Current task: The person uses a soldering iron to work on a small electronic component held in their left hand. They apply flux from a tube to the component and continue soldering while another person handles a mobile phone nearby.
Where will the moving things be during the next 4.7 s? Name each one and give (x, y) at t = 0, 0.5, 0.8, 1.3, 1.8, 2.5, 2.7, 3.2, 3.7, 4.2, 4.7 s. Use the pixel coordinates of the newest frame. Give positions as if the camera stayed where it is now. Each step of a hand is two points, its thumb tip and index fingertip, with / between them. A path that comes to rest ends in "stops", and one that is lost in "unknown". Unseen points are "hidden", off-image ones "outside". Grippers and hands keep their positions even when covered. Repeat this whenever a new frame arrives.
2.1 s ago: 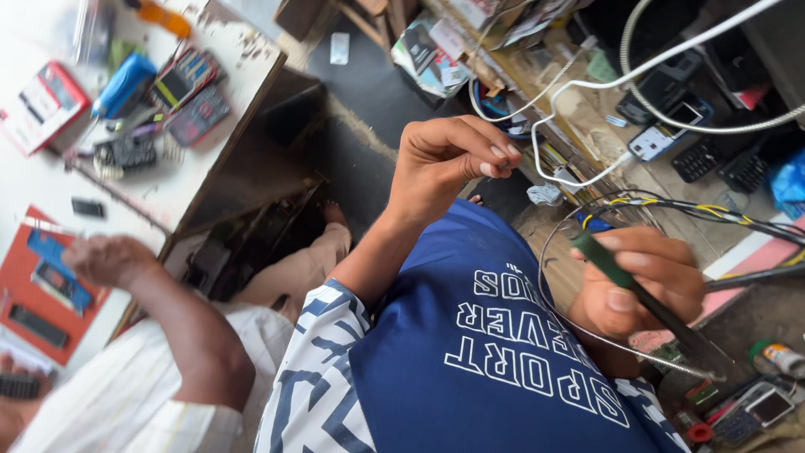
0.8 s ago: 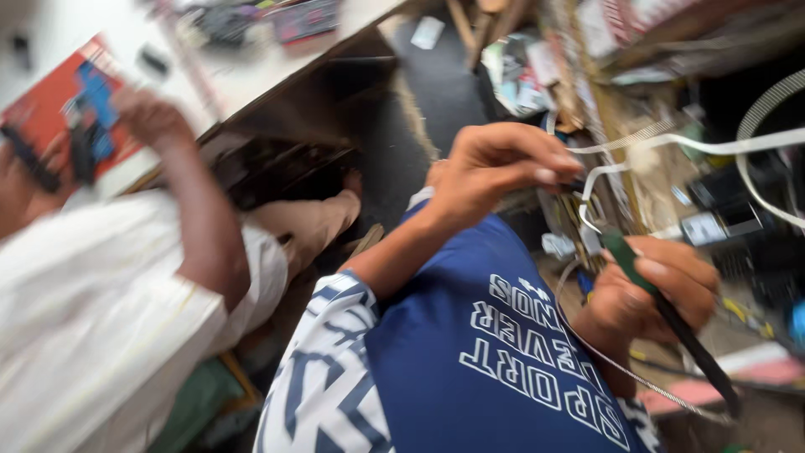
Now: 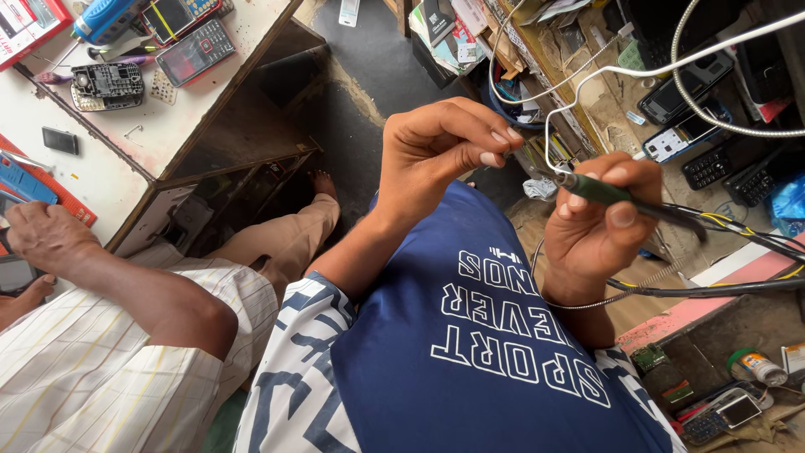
green and black soldering iron: (619, 198) (613, 212) (583, 258) (579, 259) (576, 256) stops
right hand: (623, 204)/(610, 182) (617, 221)/(613, 194) (563, 246)/(595, 237) (554, 242)/(583, 236) (551, 240)/(578, 242) stops

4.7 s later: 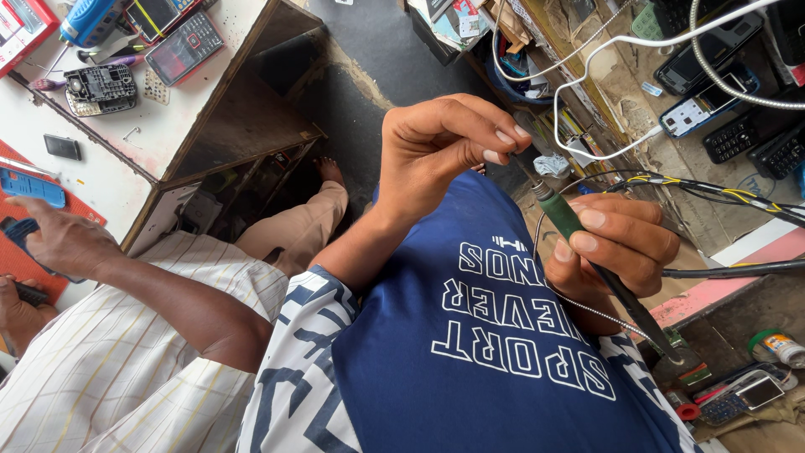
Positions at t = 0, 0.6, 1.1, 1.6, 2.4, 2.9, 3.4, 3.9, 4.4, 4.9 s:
green and black soldering iron: (582, 244) (632, 267) (691, 304) (711, 419) hidden hidden (753, 417) (750, 350) (654, 319) (642, 311)
tiny electronic component: (512, 152) (507, 157) (556, 181) (570, 170) (558, 136) (559, 135) (579, 145) (614, 165) (644, 201) (648, 202)
left hand: (500, 151)/(499, 146) (494, 152)/(499, 144) (540, 170)/(542, 168) (570, 155)/(566, 151) (561, 124)/(556, 119) (561, 126)/(558, 121) (582, 134)/(577, 131) (617, 155)/(612, 149) (632, 182)/(636, 181) (639, 188)/(639, 188)
right hand: (556, 233)/(585, 238) (622, 270)/(649, 249) (671, 331)/(707, 297) (706, 428)/(730, 416) (773, 398)/(771, 399) (782, 396)/(778, 393) (765, 439)/(749, 412) (764, 370)/(740, 344) (642, 308)/(675, 317) (626, 297)/(659, 305)

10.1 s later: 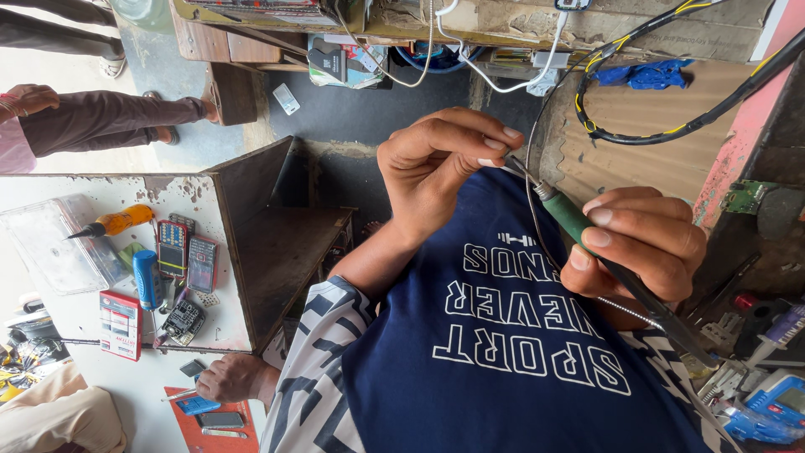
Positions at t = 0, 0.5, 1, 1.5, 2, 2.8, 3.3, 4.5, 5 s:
green and black soldering iron: (591, 240) (589, 239) (592, 241) (592, 241) (593, 242) (618, 249) (615, 92) hidden (287, 81)
tiny electronic component: (507, 155) (507, 155) (508, 155) (508, 157) (506, 156) (504, 156) (415, 80) (247, 252) (231, 258)
right hand: (573, 236)/(596, 232) (571, 235)/(595, 233) (572, 237)/(595, 234) (572, 237)/(595, 234) (573, 238)/(597, 236) (605, 242)/(630, 238) (636, 147)/(617, 83) unknown

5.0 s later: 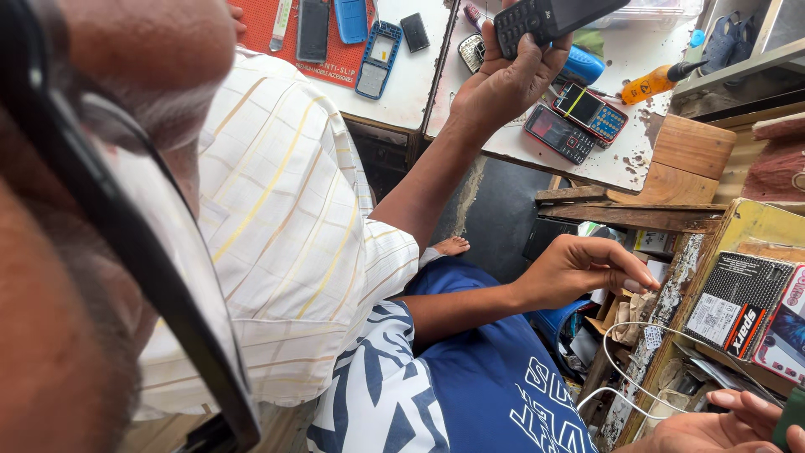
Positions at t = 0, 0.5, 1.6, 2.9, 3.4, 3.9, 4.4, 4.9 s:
green and black soldering iron: (790, 425) (790, 425) (721, 390) (707, 351) (713, 354) (715, 366) (716, 370) (716, 373)
tiny electronic component: (649, 291) (656, 290) (657, 348) (644, 320) (648, 322) (652, 331) stops
left hand: (629, 286)/(639, 287) (633, 282)/(642, 284) (643, 344)/(650, 334) (629, 315)/(633, 305) (635, 316)/(637, 308) (637, 325)/(640, 319) stops
right hand: outside (773, 448)/(781, 418) (652, 353)/(685, 370) (637, 320)/(679, 336) (643, 321)/(685, 339) (646, 332)/(687, 353) (646, 334)/(689, 359) (649, 339)/(691, 360)

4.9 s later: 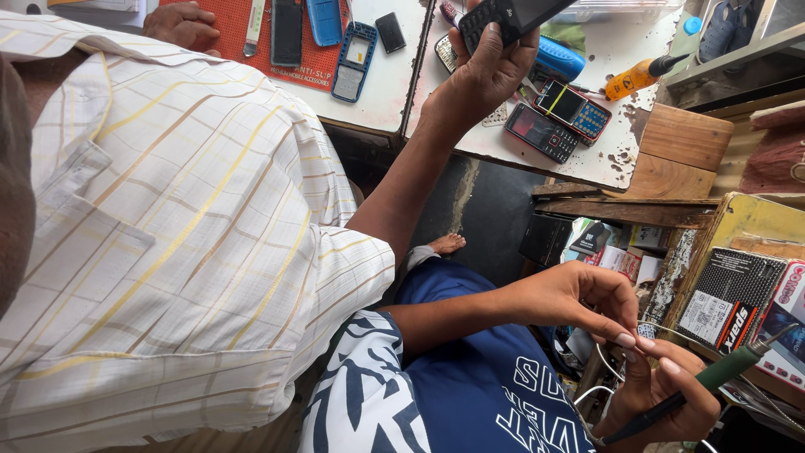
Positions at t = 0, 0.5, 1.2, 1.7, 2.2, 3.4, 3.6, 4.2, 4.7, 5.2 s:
green and black soldering iron: (701, 381) (700, 385) (700, 390) (700, 388) (705, 394) outside outside outside outside outside
tiny electronic component: (636, 342) (635, 345) (635, 349) (634, 349) (636, 345) outside outside outside outside outside
left hand: (621, 336)/(624, 329) (618, 338)/(624, 330) (619, 344)/(623, 336) (620, 344)/(622, 337) (620, 335)/(622, 330) outside outside outside outside outside
right hand: (633, 346)/(675, 368) (633, 349)/(672, 370) (630, 350)/(674, 374) (629, 347)/(673, 371) (637, 352)/(677, 378) outside outside outside outside outside

